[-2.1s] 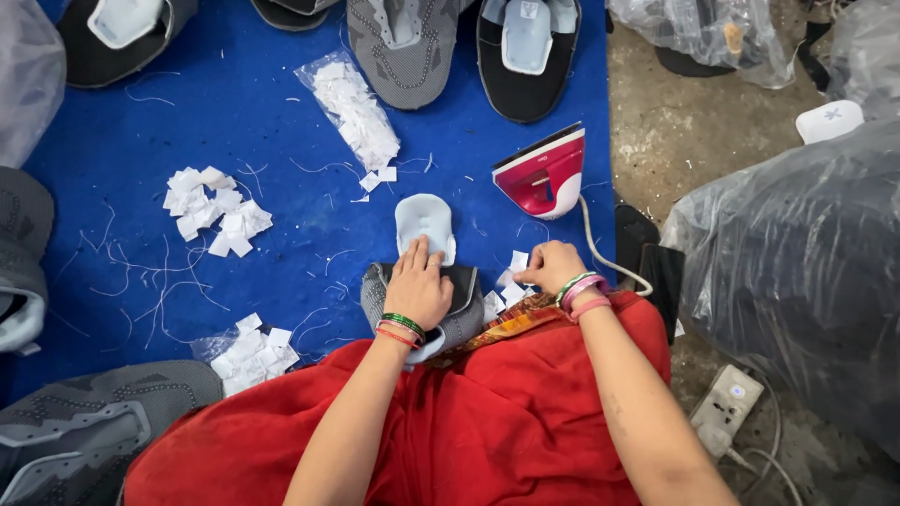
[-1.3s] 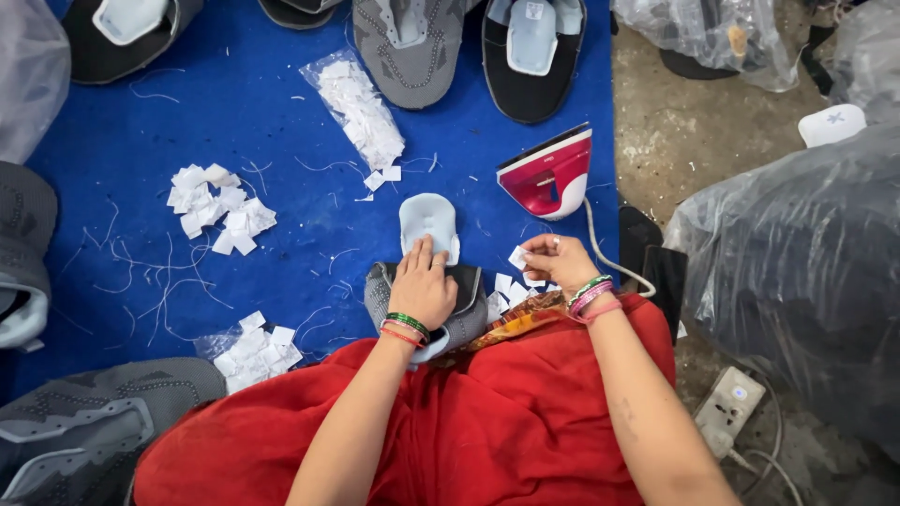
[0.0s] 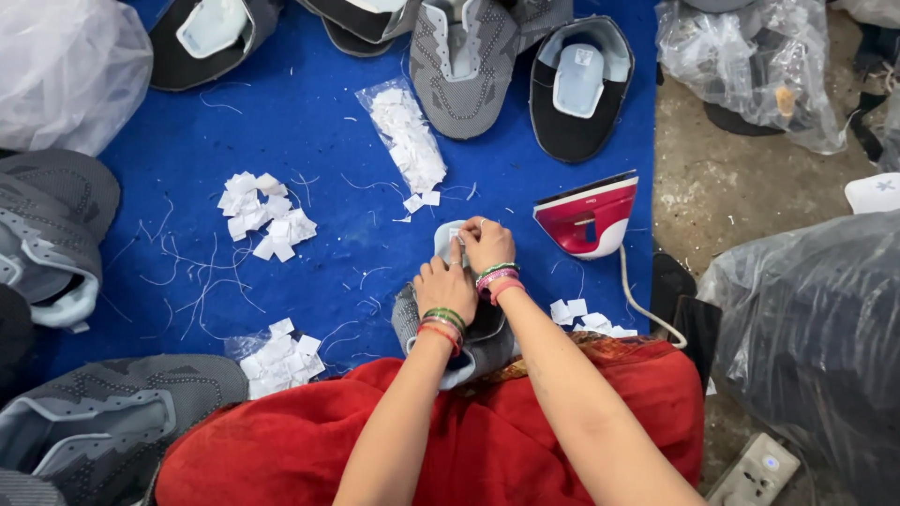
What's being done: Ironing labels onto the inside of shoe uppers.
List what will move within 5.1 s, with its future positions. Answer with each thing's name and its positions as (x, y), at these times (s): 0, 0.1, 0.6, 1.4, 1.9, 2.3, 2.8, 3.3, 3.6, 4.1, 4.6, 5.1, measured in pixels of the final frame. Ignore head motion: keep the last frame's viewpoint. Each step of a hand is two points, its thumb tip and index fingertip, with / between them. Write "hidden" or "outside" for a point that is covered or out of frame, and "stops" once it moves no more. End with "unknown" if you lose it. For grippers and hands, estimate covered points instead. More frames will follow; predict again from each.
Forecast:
pink and white electric iron: (588, 218) (588, 218) (588, 218) (588, 218) (514, 233) (530, 228) (532, 237) (532, 218) (527, 248) (535, 240) (537, 255) (542, 156)
small white label: (460, 239) (461, 239) (463, 235) (461, 233) (459, 233) hidden hidden hidden hidden hidden hidden (488, 234)
left hand: (469, 272)/(453, 240) (468, 271)/(454, 239) (466, 275)/(455, 239) (466, 275)/(456, 239) (466, 274)/(455, 237) (474, 269)/(446, 246) (519, 301)/(478, 265) (522, 328)/(481, 269) (524, 337)/(482, 269) (521, 340)/(484, 269) (520, 339)/(484, 268) (515, 345)/(484, 267)
right hand: (461, 230)/(464, 228) (462, 231)/(464, 229) (468, 241)/(465, 231) (580, 269)/(604, 259) (496, 229)/(529, 214) (480, 235)/(512, 212) (486, 241)/(513, 224) (488, 225)/(515, 204) (492, 238)/(523, 221) (500, 244)/(525, 224) (509, 252)/(536, 232) (529, 159)/(564, 150)

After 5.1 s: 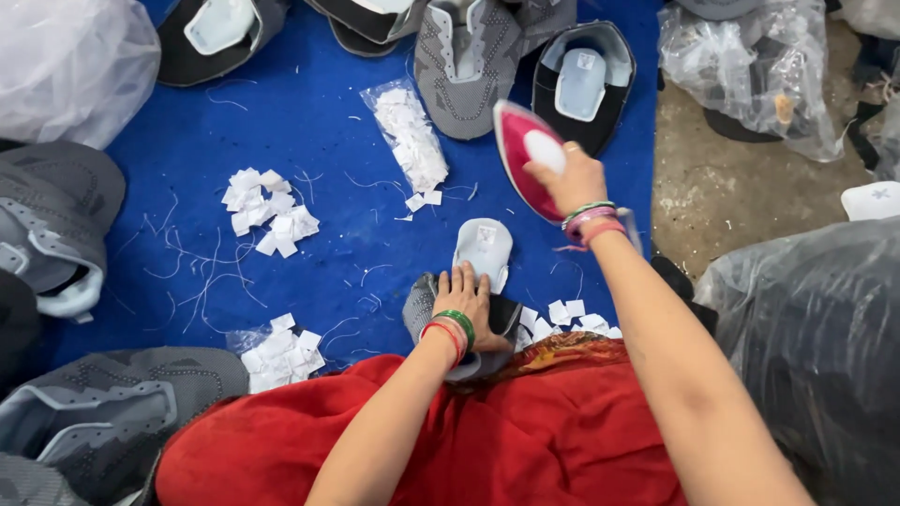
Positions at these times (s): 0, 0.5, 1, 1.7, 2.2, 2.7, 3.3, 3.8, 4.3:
pink and white electric iron: (536, 162) (585, 210) stops
grey shoe upper with pale tongue: (464, 313) (463, 319) (459, 322) (476, 163) hidden hidden hidden hidden hidden
grey shoe upper with pale tongue: hidden hidden hidden hidden (139, 274) (147, 281) (410, 275) (481, 245) (452, 314)
left hand: (510, 349)/(481, 271) (523, 286)/(477, 233) (510, 361)/(482, 281) (485, 135)/(473, 103) (243, 270)/(207, 224) (146, 287)/(167, 254) (364, 212)/(377, 181) (471, 271)/(459, 234) (436, 271)/(427, 257)
right hand: (526, 164)/(561, 156) (575, 232)/(588, 227) (486, 269)/(489, 254) (535, 289)/(535, 284) (510, 327)/(512, 318) (506, 334)/(506, 322) (437, 284)/(427, 248) (528, 256)/(496, 250) (449, 350)/(445, 324)

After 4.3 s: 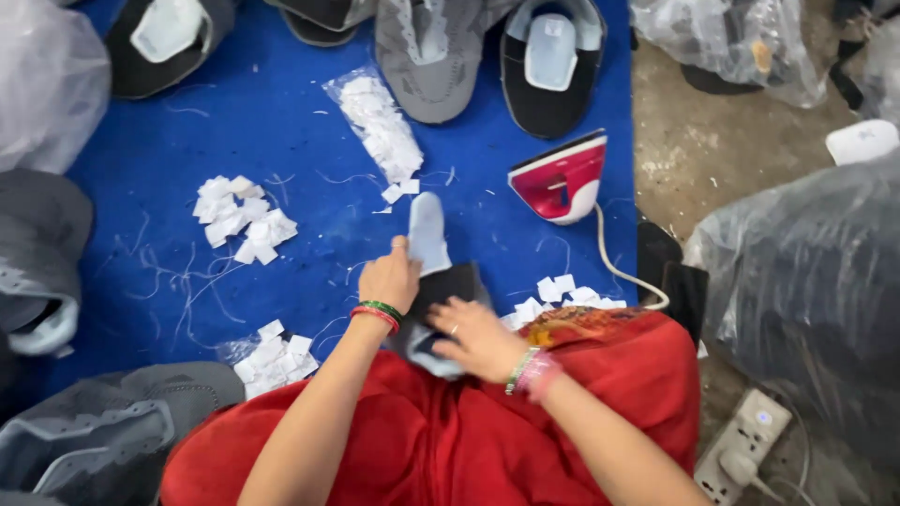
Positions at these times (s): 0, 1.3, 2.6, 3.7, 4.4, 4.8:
pink and white electric iron: (561, 180) (561, 180) (561, 180) (485, 232) (466, 239) (478, 242)
grey shoe upper with pale tongue: (439, 306) (434, 319) (431, 327) stops
small white label: hidden (479, 263) (435, 234) hidden hidden hidden
left hand: (420, 264)/(409, 251) (458, 313)/(458, 277) (443, 278)/(430, 241) (447, 283)/(434, 242) (485, 340)/(446, 278) (484, 342)/(447, 277)
right hand: (437, 343)/(431, 316) (486, 259)/(485, 254) (452, 249)/(439, 238) (458, 256)/(478, 228) (439, 254)/(456, 229) (452, 255)/(470, 225)

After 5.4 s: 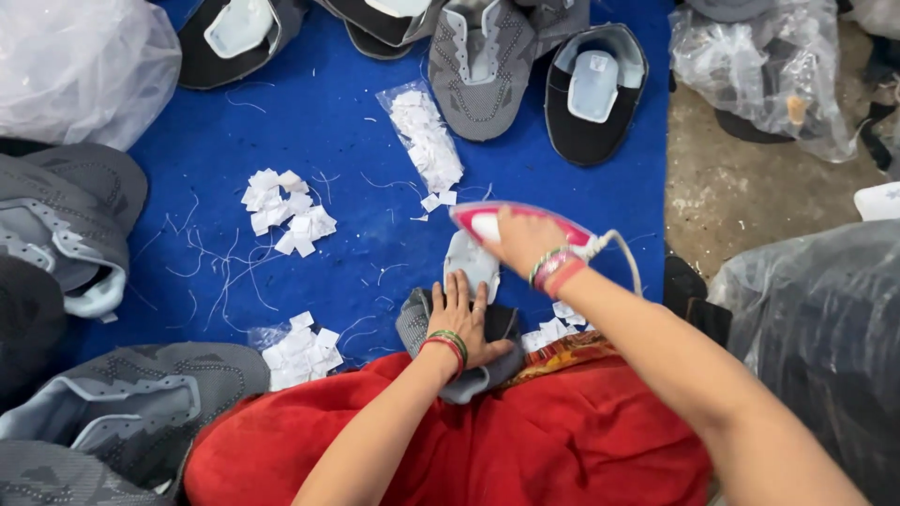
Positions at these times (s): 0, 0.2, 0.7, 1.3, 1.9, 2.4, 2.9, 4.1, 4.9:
pink and white electric iron: (520, 232) (518, 250) (585, 184) (596, 226) stops
grey shoe upper with pale tongue: hidden hidden hidden hidden (171, 457) (214, 153) (477, 223) (459, 325) (456, 323)
small white label: (430, 202) (430, 202) (430, 202) (430, 202) (430, 202) (430, 202) hidden (422, 201) (406, 210)
left hand: (509, 346)/(478, 280) (512, 355)/(479, 282) (502, 345)/(489, 289) (484, 57)/(463, 18) (168, 417)/(129, 431) (181, 283)/(201, 234) (394, 262)/(369, 216) (421, 202)/(415, 194) (405, 211)/(397, 204)
right hand: (485, 247)/(508, 226) (484, 245)/(509, 225) (582, 197)/(608, 198) (582, 248)/(602, 245) (586, 263)/(614, 247) (467, 343)/(461, 322) (534, 239)/(519, 222) (450, 347)/(437, 324) (465, 319)/(473, 260)

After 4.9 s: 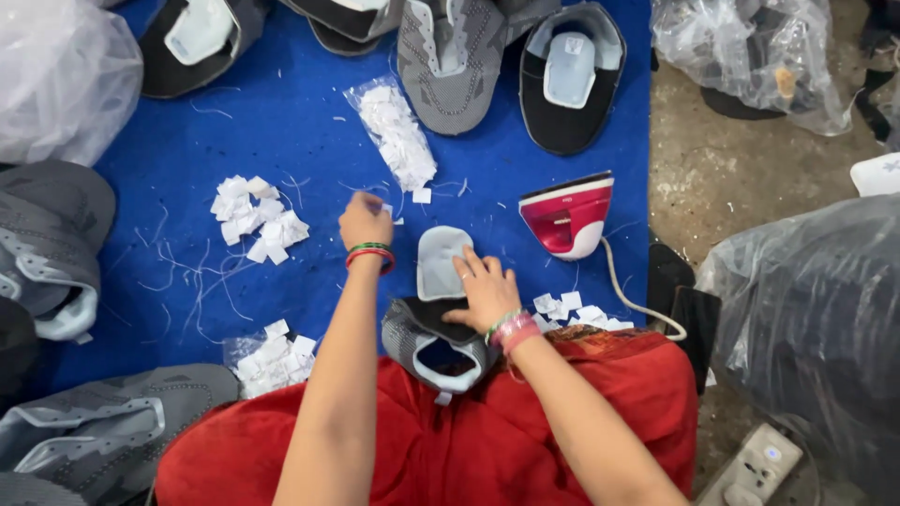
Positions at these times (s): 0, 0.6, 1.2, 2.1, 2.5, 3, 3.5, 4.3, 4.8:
pink and white electric iron: (568, 216) (568, 216) (568, 216) (568, 216) (568, 216) (568, 216) (562, 212) (493, 227) (499, 239)
small white label: (385, 211) (427, 243) (436, 244) (449, 246) (446, 243) (444, 245) (445, 246) hidden hidden
left hand: (384, 212)/(377, 205) (420, 237)/(421, 238) (440, 239)/(441, 238) (427, 283)/(436, 244) (430, 289)/(438, 248) (431, 287)/(437, 248) (432, 283)/(441, 249) (447, 281)/(437, 259) (505, 329)/(475, 280)
right hand: (449, 319)/(455, 258) (445, 321)/(456, 256) (446, 324)/(456, 250) (449, 321)/(449, 248) (450, 320)/(450, 246) (459, 306)/(460, 252) (557, 234)/(581, 223) (460, 246)/(482, 222) (471, 253)/(490, 230)

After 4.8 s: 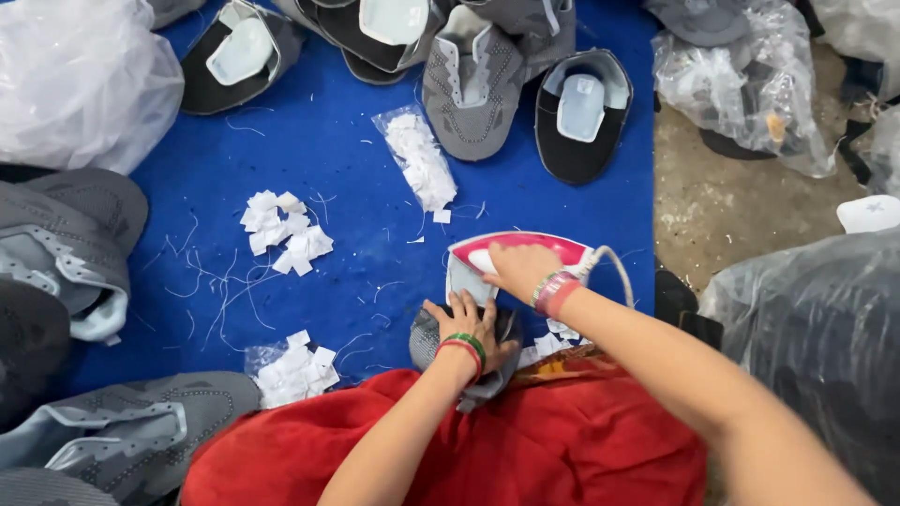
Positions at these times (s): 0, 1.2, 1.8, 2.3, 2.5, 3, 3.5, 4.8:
pink and white electric iron: (517, 259) (515, 268) (536, 225) (596, 238) (598, 236) (596, 235) (607, 239) (607, 239)
grey shoe upper with pale tongue: (465, 337) (462, 332) (462, 338) (499, 112) hidden hidden hidden hidden
grey shoe upper with pale tongue: (134, 426) (134, 426) (134, 426) (134, 426) (134, 426) (134, 426) (129, 197) (456, 352)
left hand: (517, 346)/(488, 299) (510, 346)/(485, 297) (506, 352)/(483, 300) (489, 248)/(465, 232) (480, 161)/(458, 133) unknown
right hand: (485, 273)/(503, 251) (490, 273)/(512, 250) (520, 223)/(550, 210) (595, 257)/(605, 250) (597, 257)/(607, 252) (594, 274)/(624, 255) (515, 353)/(538, 303) (462, 392)/(447, 352)

